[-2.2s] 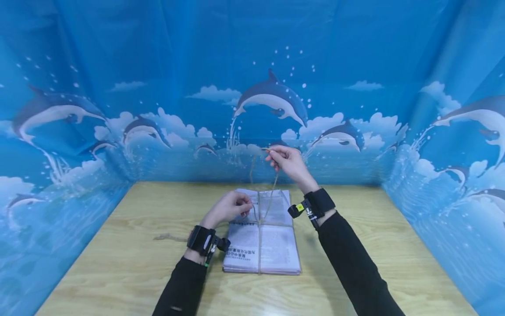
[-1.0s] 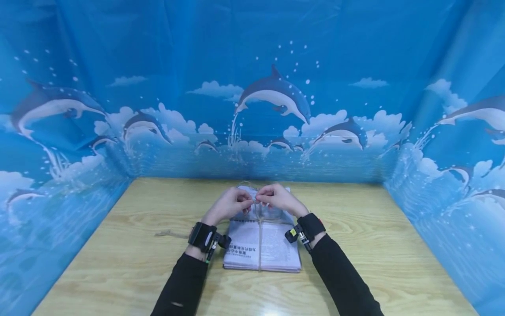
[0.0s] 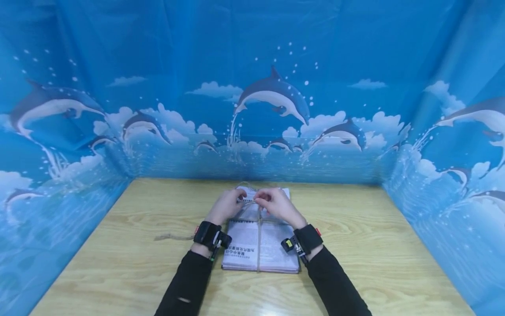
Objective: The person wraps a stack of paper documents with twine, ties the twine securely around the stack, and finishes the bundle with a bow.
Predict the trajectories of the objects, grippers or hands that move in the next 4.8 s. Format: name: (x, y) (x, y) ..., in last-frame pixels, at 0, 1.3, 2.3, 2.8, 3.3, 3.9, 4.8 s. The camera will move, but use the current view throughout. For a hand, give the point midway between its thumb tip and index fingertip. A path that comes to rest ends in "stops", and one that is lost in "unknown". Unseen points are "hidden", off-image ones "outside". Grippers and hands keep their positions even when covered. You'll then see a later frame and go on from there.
left hand: (244, 201) (238, 199) (248, 206) (250, 201) (250, 201) (249, 200) (256, 202)
right hand: (253, 201) (257, 199) (255, 200) (258, 206) (256, 217) (277, 206) (257, 219)

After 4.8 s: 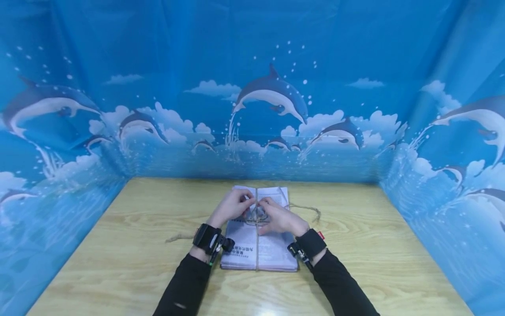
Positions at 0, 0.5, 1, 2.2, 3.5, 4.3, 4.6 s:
right hand: (256, 219) (258, 220) (265, 224) (270, 217) (258, 216) stops

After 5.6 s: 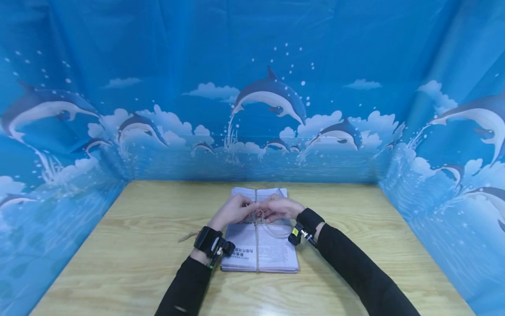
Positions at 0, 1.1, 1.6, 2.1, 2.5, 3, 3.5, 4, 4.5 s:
left hand: (254, 211) (251, 218) (251, 220) (250, 222) (250, 225) (249, 230) stops
right hand: (255, 210) (258, 211) (259, 210) (257, 213) (257, 215) (265, 204) (266, 202) (266, 199) (274, 207)

